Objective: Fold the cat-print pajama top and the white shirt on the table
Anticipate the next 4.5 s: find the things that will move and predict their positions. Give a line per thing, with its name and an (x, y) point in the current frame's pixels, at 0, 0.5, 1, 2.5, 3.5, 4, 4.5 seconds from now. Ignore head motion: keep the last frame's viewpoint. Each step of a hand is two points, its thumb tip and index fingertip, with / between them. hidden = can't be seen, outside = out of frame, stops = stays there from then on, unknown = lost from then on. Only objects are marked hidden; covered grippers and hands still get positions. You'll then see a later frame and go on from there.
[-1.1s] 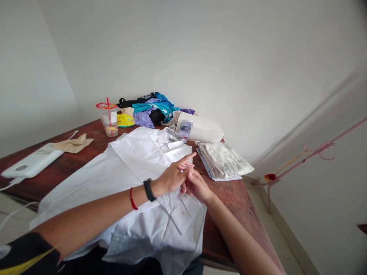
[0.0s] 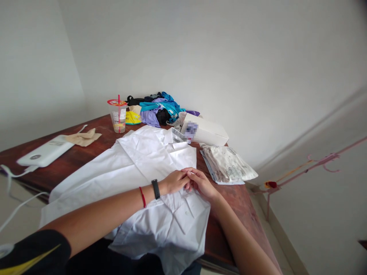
white button-up shirt: (147, 180) (141, 180) (142, 181) (133, 188) (136, 186) (134, 185) (128, 181)
left hand: (193, 174)/(187, 189) (192, 173)/(194, 184) (195, 186)/(192, 188) (164, 260)/(158, 274) unknown
right hand: (187, 172)/(181, 172) (198, 173)/(192, 173) (206, 224)/(210, 210) (191, 158)/(192, 160) (164, 143)/(165, 147) (164, 146)/(169, 140) (163, 145)/(168, 139)

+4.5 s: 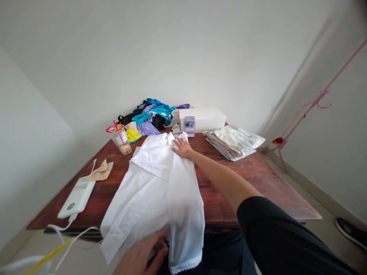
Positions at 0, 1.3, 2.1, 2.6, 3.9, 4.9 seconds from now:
white button-up shirt: (158, 192) (159, 187) (164, 188) (160, 191) (161, 186) (165, 187)
left hand: (167, 241)/(171, 233) (190, 186)/(188, 172) (199, 176)/(193, 159) (198, 179)/(197, 167) (154, 136)/(148, 141) (183, 149)/(185, 147)
right hand: (172, 148)/(174, 141) (172, 148)/(173, 141) (172, 148)/(173, 141) (175, 148)/(177, 140) (176, 153)/(177, 144) (182, 150)/(178, 148)

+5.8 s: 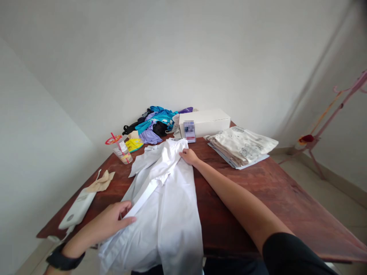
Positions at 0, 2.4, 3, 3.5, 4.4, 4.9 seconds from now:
white button-up shirt: (161, 202) (167, 207) (170, 203) (172, 202) (176, 209) (178, 208)
left hand: (135, 216)/(128, 218) outside (181, 224)/(180, 194) (185, 166)/(182, 156) (183, 168)/(181, 159) (183, 168)/(181, 160)
right hand: (180, 153)/(182, 157) (180, 150)/(180, 149) unknown

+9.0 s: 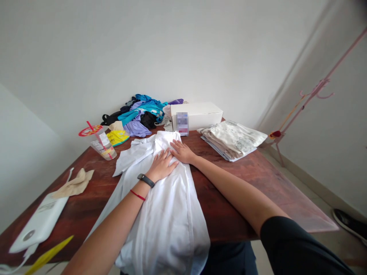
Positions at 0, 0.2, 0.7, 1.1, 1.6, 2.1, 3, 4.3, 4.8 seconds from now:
left hand: (178, 162)/(174, 153) (177, 162)/(174, 153) (178, 162)/(174, 153) (178, 162)/(174, 153) (177, 162)/(173, 154) (177, 162)/(174, 155) (176, 139)/(176, 136) (174, 140)/(173, 137) (174, 140)/(172, 137)

